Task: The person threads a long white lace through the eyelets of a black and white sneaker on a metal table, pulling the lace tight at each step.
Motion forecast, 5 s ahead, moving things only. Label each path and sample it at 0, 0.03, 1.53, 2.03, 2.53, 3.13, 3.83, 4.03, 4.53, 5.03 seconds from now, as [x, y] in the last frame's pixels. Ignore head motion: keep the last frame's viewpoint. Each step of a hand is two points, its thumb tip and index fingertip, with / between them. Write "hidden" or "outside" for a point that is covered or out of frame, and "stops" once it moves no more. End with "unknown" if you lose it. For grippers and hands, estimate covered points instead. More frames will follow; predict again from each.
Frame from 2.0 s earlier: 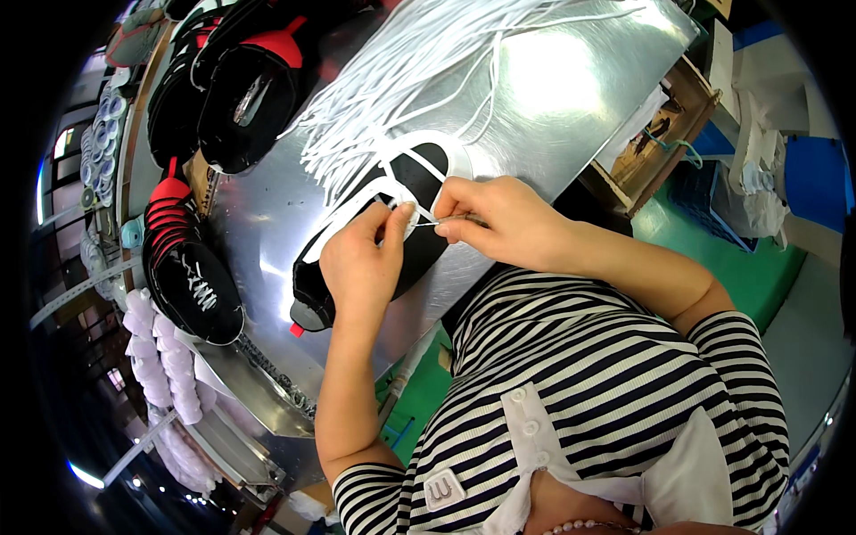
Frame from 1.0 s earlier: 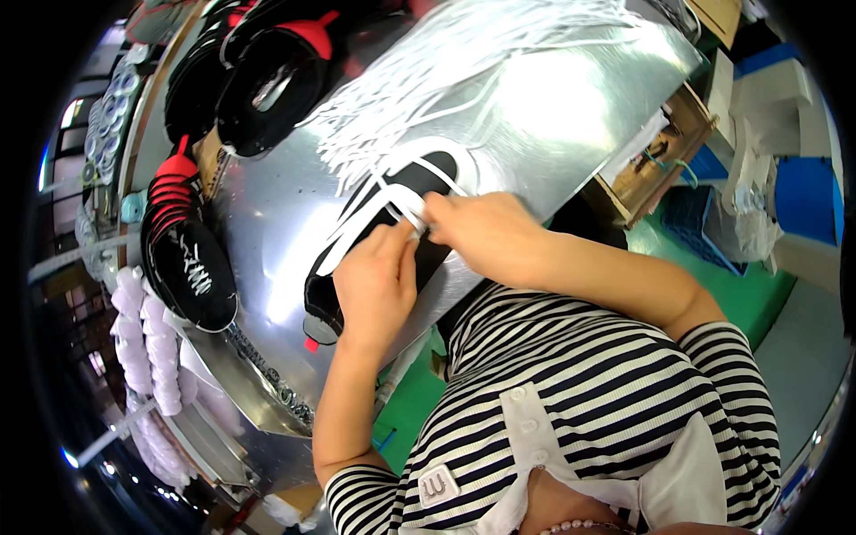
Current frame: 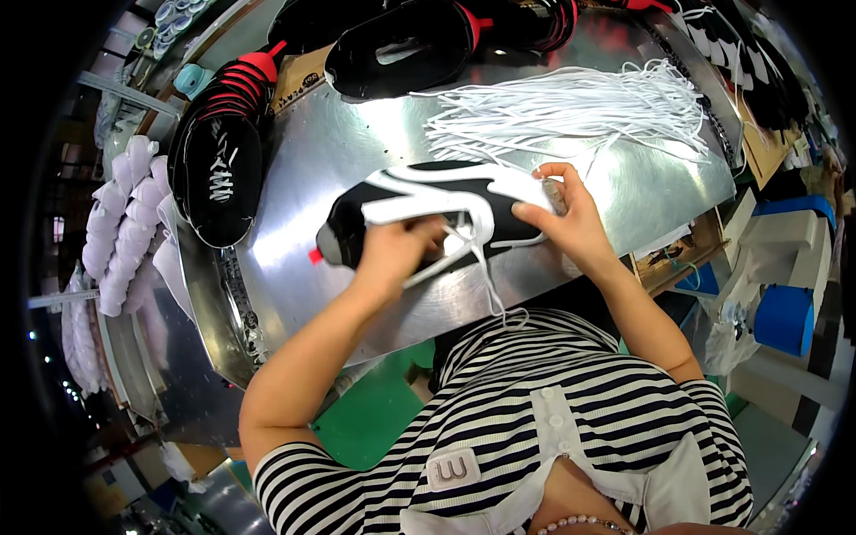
black and white sneaker upper: [441, 214] [441, 215] [477, 195] [459, 226] [473, 225] [471, 225] [475, 228] [469, 232] [468, 227] [474, 224]
white shoelace: [479, 257] [481, 250] [507, 216] [494, 226] [510, 240] [506, 249] [498, 228] [479, 187] [515, 217] [503, 226]
small lacing awl: [552, 194] [556, 194] [527, 198] [509, 188] [508, 207] [504, 191] [500, 175] [499, 170] [524, 180] [504, 249]
left hand: [441, 222]/[444, 220] [443, 224]/[447, 222] [496, 184]/[494, 178] [473, 174]/[477, 217] [487, 209]/[480, 224] [487, 231]/[485, 226] [476, 220]/[470, 203] [319, 251]/[320, 206] [481, 253]/[470, 241] [480, 251]/[467, 243]
right hand: [516, 212]/[533, 176] [516, 211]/[533, 178] [514, 204]/[509, 187] [488, 198]/[497, 176] [493, 219]/[504, 194] [496, 222]/[502, 212] [494, 182]/[495, 175] [495, 176]/[500, 170] [522, 191]/[518, 176] [508, 255]/[514, 244]

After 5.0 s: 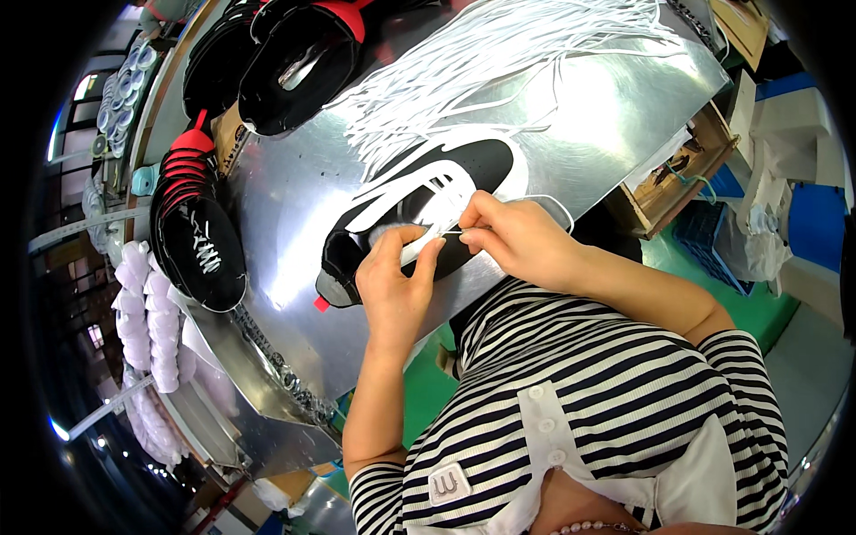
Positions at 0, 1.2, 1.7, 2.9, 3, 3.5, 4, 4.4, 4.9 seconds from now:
black and white sneaker upper: [421, 217] [433, 245] [425, 250] [428, 231] [427, 230] [417, 220] [429, 215] [432, 210] [421, 211]
white shoelace: [452, 207] [444, 247] [463, 251] [456, 223] [451, 226] [435, 212] [431, 215] [457, 209] [466, 226]
small lacing awl: [461, 231] [436, 146] [444, 208] hidden hidden hidden hidden [509, 205] [503, 206]
left hand: [437, 242]/[420, 239] [452, 278]/[424, 256] [431, 240]/[393, 223] [413, 226]/[380, 200] [403, 243]/[380, 209] [399, 213]/[334, 189] [404, 238]/[366, 187] [433, 269]/[415, 250] [441, 223]/[420, 209]
right hand: [466, 237]/[471, 222] [414, 167]/[397, 146] [441, 223]/[436, 206] [460, 184]/[456, 165] [456, 182]/[454, 167] [446, 174]/[442, 159] [442, 175]/[443, 161] [496, 225]/[500, 199] [515, 333]/[512, 325]

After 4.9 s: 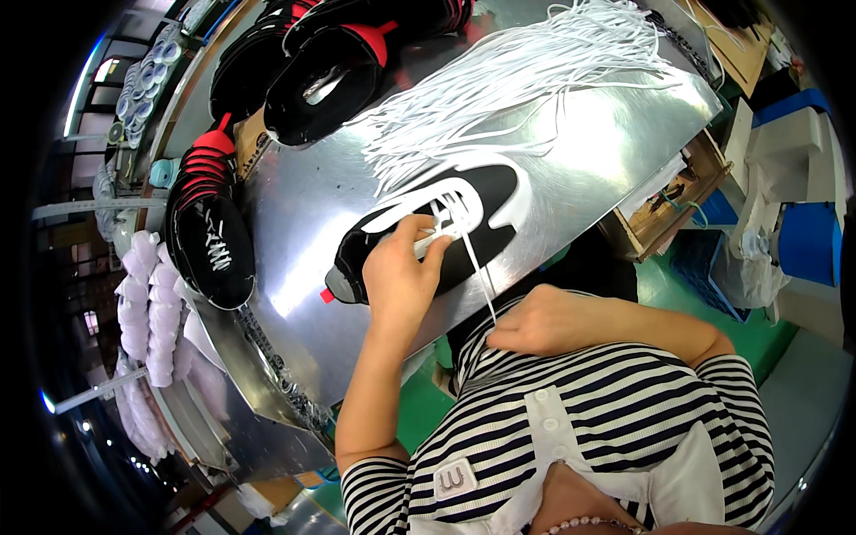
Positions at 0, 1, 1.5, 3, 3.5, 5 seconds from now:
black and white sneaker upper: [428, 227] [413, 219] [405, 201] [419, 230] [422, 229] [428, 233]
white shoelace: [468, 243] [441, 232] [442, 223] [448, 211] [454, 204] [461, 216]
small lacing awl: [503, 226] [493, 227] [504, 315] [472, 203] [488, 224] hidden
left hand: [445, 240]/[427, 225] [430, 246]/[419, 233] [422, 236]/[415, 222] [444, 244]/[434, 230] [448, 238]/[429, 233] [457, 255]/[447, 252]
right hand: [510, 345]/[507, 337] [473, 246]/[470, 242] [482, 326]/[479, 324] [449, 214]/[441, 195] [473, 238]/[470, 208] [471, 248]/[479, 228]

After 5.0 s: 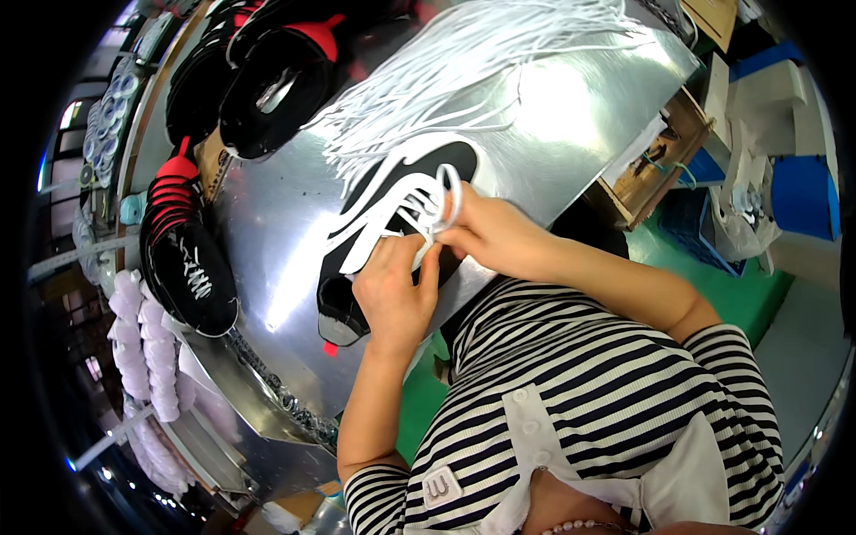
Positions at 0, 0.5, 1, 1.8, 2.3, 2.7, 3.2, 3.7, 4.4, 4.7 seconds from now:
black and white sneaker upper: [401, 230] [408, 236] [408, 233] [402, 247] [403, 250] [407, 250] [407, 240] [410, 234] [406, 219] [406, 230]
white shoelace: [435, 207] [438, 253] [439, 228] [422, 238] [426, 244] [421, 264] [426, 228] [419, 245] [397, 226] [414, 229]
small lacing awl: hidden hidden hidden [404, 198] [419, 223] [433, 202] [449, 176] [440, 232] [427, 319] [488, 230]
left hand: [435, 249]/[425, 247] [427, 259]/[420, 256] [436, 264]/[428, 258] [395, 237]/[362, 225] [405, 238]/[362, 225] [403, 250]/[374, 225] [402, 234]/[371, 211] [403, 232]/[376, 216] [362, 210]/[354, 192] [394, 267]/[360, 235]
right hand: [450, 239]/[455, 217] [440, 237]/[428, 224] outside [392, 218]/[388, 211] [424, 224]/[429, 208] [404, 243]/[393, 214] [429, 197]/[423, 180] [423, 234]/[405, 236] [436, 328]/[422, 326] [457, 261]/[453, 253]

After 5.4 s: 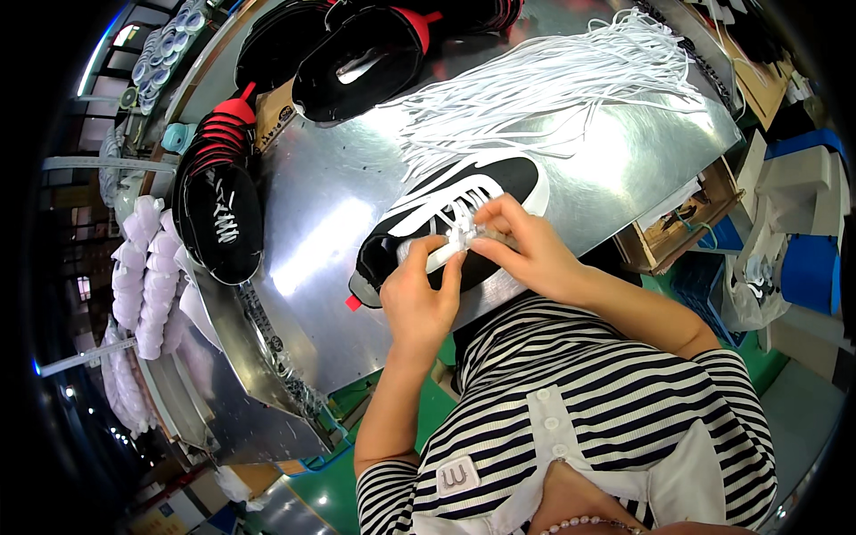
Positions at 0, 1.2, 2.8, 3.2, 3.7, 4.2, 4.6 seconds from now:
black and white sneaker upper: [451, 227] [451, 245] [223, 201] [223, 213] stops
white shoelace: [463, 214] [464, 243] [225, 220] [224, 232] stops
small lacing awl: [491, 234] [480, 210] [480, 138] [511, 114] [482, 179] [465, 219] [480, 194]
black and white sneaker upper: [358, 66] [358, 66] [358, 66] [339, 82] [386, 233] [405, 249] [411, 230]
white shoelace: hidden hidden hidden [485, 105] [726, 296] [518, 291] [487, 246]
left hand: [457, 257]/[440, 248] [471, 281]/[443, 284] [293, 157]/[261, 156] [288, 117]/[270, 120] [517, 247]/[522, 225] [390, 249]/[384, 255] [419, 198]/[454, 201]
right hand: [474, 246]/[480, 230] [473, 219]/[474, 208] [460, 147]/[464, 143] [483, 134]/[475, 128] unknown

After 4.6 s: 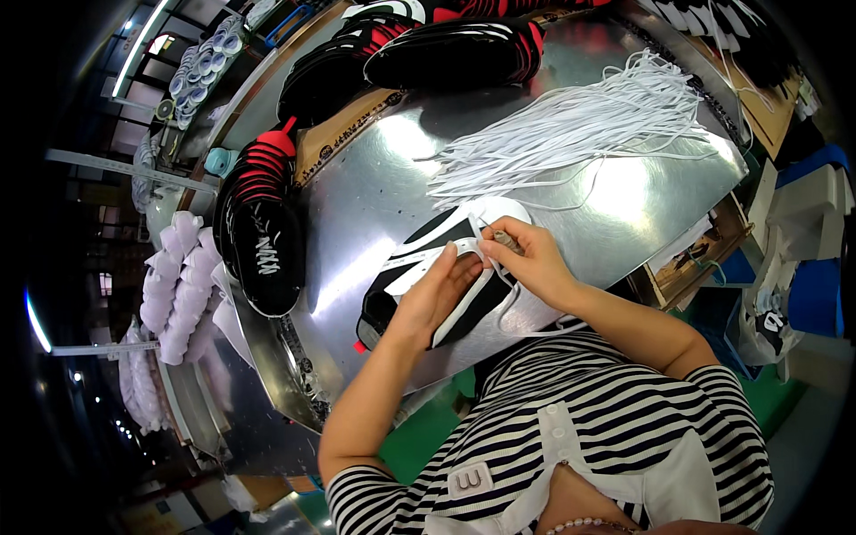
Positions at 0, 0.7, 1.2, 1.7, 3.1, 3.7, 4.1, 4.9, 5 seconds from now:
small lacing awl: [503, 241] [513, 257] [505, 253] [544, 207] [631, 323] [518, 236] [515, 251] [615, 330] [625, 330]
black and white sneaker upper: [441, 272] [455, 268] [449, 274] [425, 271] [442, 228] [441, 222] [451, 215] [359, 191] [406, 194]
white shoelace: [508, 288] [487, 290] [521, 283] [478, 285] [490, 269] [481, 259] [491, 247] [471, 226] [512, 237]
left hand: [449, 243]/[480, 246] [473, 253]/[469, 236] [483, 271]/[488, 253] [439, 258]/[455, 252] [430, 269]/[417, 258] [459, 276]/[457, 259] [463, 269]/[461, 253] [352, 238]/[336, 222] [403, 246]/[388, 230]
right hand: [483, 246]/[482, 249] [497, 269]/[502, 253] [508, 254]/[513, 245] [522, 237]/[527, 197] [610, 330]/[613, 330] [481, 252]/[486, 251] [494, 268]/[504, 267] [608, 340]/[610, 332] [617, 339]/[618, 332]

